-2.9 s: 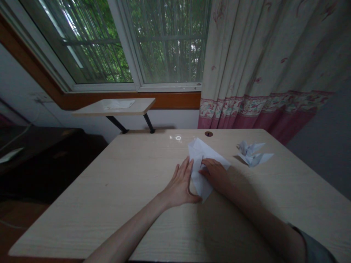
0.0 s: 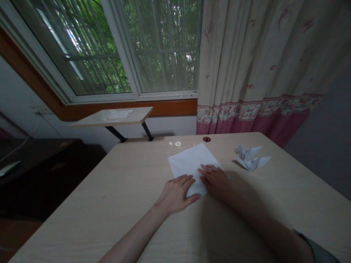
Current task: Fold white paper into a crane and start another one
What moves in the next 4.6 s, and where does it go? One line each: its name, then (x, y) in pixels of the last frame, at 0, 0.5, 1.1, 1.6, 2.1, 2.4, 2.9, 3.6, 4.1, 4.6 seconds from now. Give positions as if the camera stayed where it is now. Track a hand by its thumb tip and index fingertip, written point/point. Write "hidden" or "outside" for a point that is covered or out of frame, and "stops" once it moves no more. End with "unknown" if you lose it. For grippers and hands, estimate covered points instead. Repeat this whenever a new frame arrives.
white origami paper sheet: (196, 167) (193, 166) (193, 165) (193, 163) (195, 164) (192, 166) (191, 167) (191, 170) (190, 172) (188, 173)
left hand: (200, 198)/(197, 181) (198, 196)/(192, 174) (191, 184)/(193, 182) (182, 175)/(183, 174) (186, 175)/(188, 177) (190, 179)/(192, 181) (192, 185)/(193, 178) (191, 186)/(193, 173) (195, 192)/(194, 175) (193, 188)/(196, 183)
right hand: (204, 177)/(198, 171) (202, 180)/(198, 176) (201, 185)/(198, 177) (205, 176)/(204, 175) (208, 169)/(211, 164) (206, 170)/(213, 155) (202, 174)/(209, 157) stops

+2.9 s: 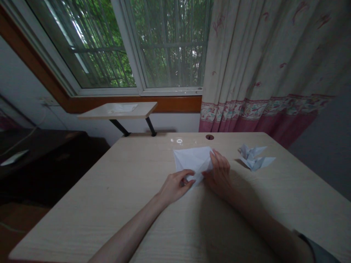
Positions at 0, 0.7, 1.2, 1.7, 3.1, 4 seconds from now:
left hand: (193, 181)/(194, 175) (192, 182)/(195, 170) (196, 188)/(196, 172) (194, 185)/(197, 179) stops
right hand: (204, 171)/(211, 154) (202, 175)/(209, 155) (203, 174)/(210, 156) (203, 174)/(210, 156) (209, 172)/(210, 174) (208, 173)/(207, 176)

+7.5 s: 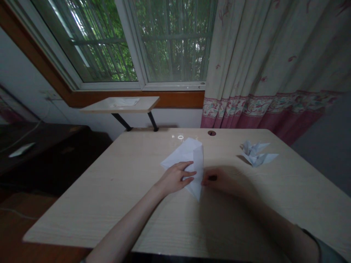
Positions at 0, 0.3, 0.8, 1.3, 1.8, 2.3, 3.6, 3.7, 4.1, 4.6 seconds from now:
left hand: (192, 179)/(197, 174) (193, 177)/(196, 175) (194, 176)/(198, 175) (193, 176)/(196, 175) (188, 171)/(193, 168) (188, 166)/(191, 164) (179, 160)/(177, 160) (178, 159)/(177, 158) (184, 166)/(191, 160) (194, 176)/(199, 172)
right hand: (202, 181)/(206, 186) (207, 167)/(208, 173) (209, 166)/(207, 156) (208, 167)/(203, 162) (203, 180)/(202, 181) unknown

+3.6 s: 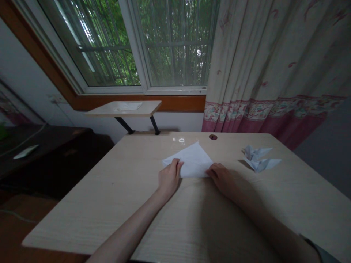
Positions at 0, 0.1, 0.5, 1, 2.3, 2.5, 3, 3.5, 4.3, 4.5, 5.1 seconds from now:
white origami paper sheet: (192, 162) (192, 162) (193, 163) (193, 163) (201, 166) (203, 166) (206, 168) (208, 169) stops
left hand: (180, 164)/(179, 164) (180, 163)/(179, 162) (185, 171)/(193, 165) (196, 180)/(200, 176) (193, 179)/(197, 176) (191, 179)/(198, 177) (190, 179)/(200, 180) (189, 181)/(201, 181) (191, 174)/(190, 174) stops
right hand: (210, 170)/(210, 175) (210, 169)/(210, 175) (208, 170)/(208, 174) (209, 172)/(205, 168) (206, 179)/(202, 175) (206, 180)/(203, 176) (208, 176)/(206, 179) (208, 173)/(208, 175) stops

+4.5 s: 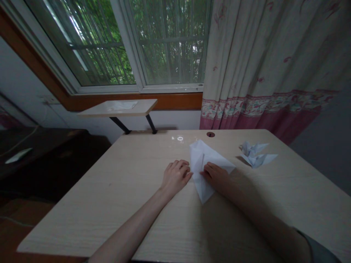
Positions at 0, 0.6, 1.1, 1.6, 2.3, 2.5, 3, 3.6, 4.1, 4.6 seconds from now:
left hand: (191, 173)/(189, 172) (190, 173)/(188, 173) (191, 176)/(189, 173) (194, 181)/(189, 175) (195, 188)/(191, 176) (196, 191)/(191, 177) (197, 198)/(193, 176) (199, 206)/(195, 177) (199, 188)/(193, 174) (193, 177)/(194, 171)

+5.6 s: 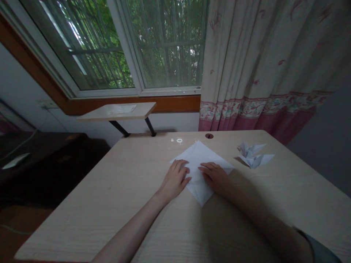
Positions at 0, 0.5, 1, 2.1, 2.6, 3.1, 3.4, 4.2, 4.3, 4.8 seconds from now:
white origami paper sheet: (201, 169) (199, 168) (198, 169) (198, 168) (196, 170) (196, 171) (194, 174) (191, 180) stops
left hand: (190, 177)/(190, 173) (193, 180)/(190, 163) (196, 186)/(189, 165) (195, 187)/(188, 165) (195, 189)/(190, 165) (195, 188)/(190, 166) (191, 174)/(187, 161) (185, 169)/(184, 157) (186, 169)/(186, 159) (189, 175)/(192, 167)
right hand: (206, 174)/(198, 170) (208, 169)/(208, 159) (210, 164)/(216, 152) (217, 161)/(217, 153) (217, 160)/(211, 155) (217, 159)/(213, 156) (214, 165)/(212, 159) (205, 175)/(199, 169) (203, 178)/(197, 170) (199, 186)/(192, 174)

